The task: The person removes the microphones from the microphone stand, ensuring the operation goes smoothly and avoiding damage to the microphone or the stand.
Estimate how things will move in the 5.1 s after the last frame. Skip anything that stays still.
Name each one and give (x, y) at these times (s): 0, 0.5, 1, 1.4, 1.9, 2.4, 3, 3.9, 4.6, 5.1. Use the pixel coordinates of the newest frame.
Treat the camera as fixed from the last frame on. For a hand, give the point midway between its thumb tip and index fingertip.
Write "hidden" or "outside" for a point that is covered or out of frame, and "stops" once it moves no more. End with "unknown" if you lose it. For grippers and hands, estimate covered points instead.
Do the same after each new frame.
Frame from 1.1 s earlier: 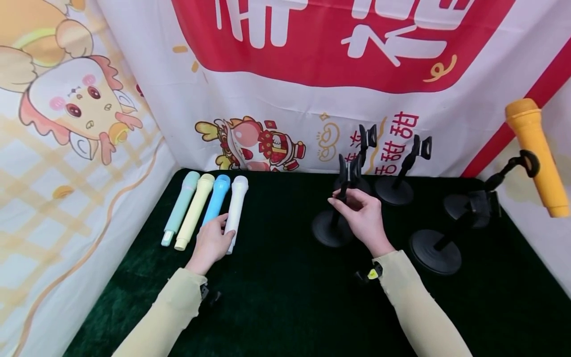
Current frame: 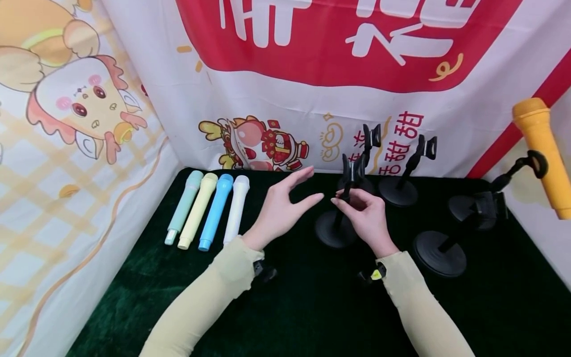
black microphone stand: (344, 202) (344, 202) (344, 201) (343, 202) (343, 203) (343, 203) (342, 204) (341, 208) (371, 207) (400, 205)
left hand: (313, 180) (346, 170) (350, 180) (350, 181) (350, 183) (350, 184) (349, 186) (347, 191) (350, 199) (338, 211)
right hand: (332, 196) (335, 197) (334, 198) (330, 204) (330, 205) (331, 207) (333, 209) (330, 218) (357, 218) (385, 213)

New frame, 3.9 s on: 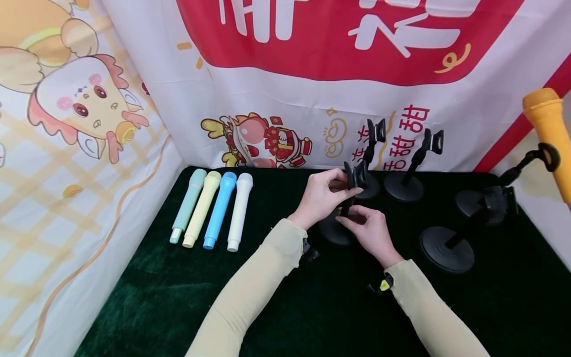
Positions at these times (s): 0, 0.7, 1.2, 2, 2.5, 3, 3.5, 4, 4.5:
black microphone stand: (345, 204) (376, 203) (406, 201) stops
left hand: (352, 187) (354, 196) (343, 207) (340, 210) (338, 209) (332, 208) (326, 208) (319, 215) (317, 220)
right hand: (334, 215) (361, 215) (390, 209) (401, 209) (432, 218) (502, 221) (529, 211) (504, 194) (499, 174)

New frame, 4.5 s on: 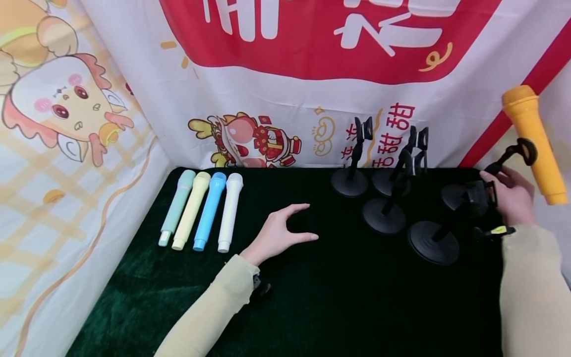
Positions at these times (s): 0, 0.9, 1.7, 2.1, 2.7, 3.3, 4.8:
orange microphone: (536, 145) (548, 150) (562, 157) (564, 159) (569, 169) (569, 173) (474, 179)
black microphone stand: (491, 172) (499, 176) (511, 184) (515, 190) (521, 202) (518, 210) (433, 212)
right hand: (481, 169) (486, 170) (495, 177) (503, 185) (507, 197) (504, 204) (421, 204)

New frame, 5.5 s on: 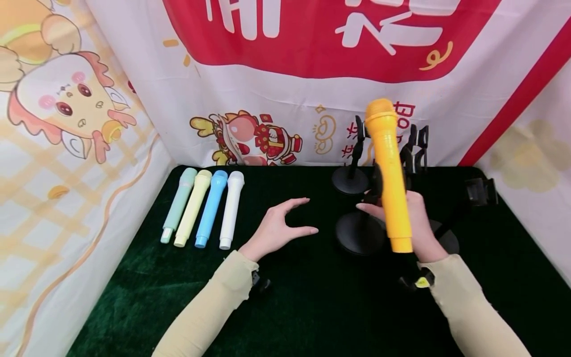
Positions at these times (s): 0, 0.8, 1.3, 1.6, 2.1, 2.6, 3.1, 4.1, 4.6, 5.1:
orange microphone: (392, 176) (357, 180) (357, 180) (357, 180) (358, 180) (357, 179) (357, 173) (355, 160) stops
black microphone stand: (370, 205) (345, 203) stops
left hand: (307, 213) (313, 200) (331, 181) (342, 170) (356, 169) (356, 166) (355, 160) (353, 147) (351, 149) (349, 157)
right hand: (368, 207) (338, 205) stops

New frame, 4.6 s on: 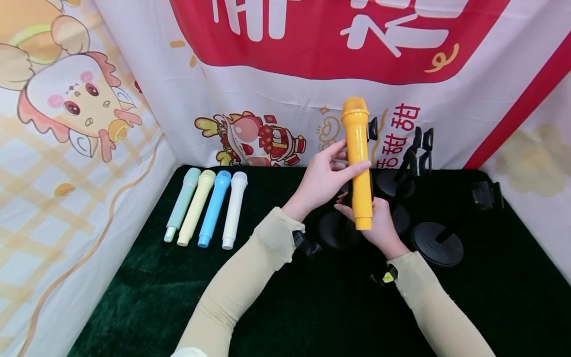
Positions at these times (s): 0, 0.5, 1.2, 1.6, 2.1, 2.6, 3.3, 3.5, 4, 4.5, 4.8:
orange microphone: (360, 164) (360, 163) (359, 162) (360, 160) (359, 154) (358, 149) (359, 149) (359, 149) (359, 149) (358, 146) (358, 142)

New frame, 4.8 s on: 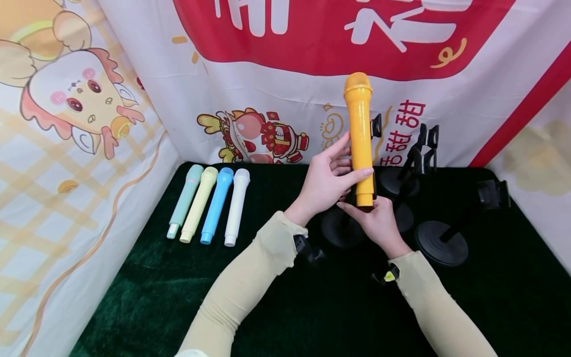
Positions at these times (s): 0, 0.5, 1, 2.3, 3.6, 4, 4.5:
orange microphone: (361, 139) (362, 133) (363, 128) (325, 93) (292, 156) (284, 179) (270, 195)
left hand: (355, 149) (356, 143) (357, 138) (322, 109) (287, 165) (279, 184) (266, 198)

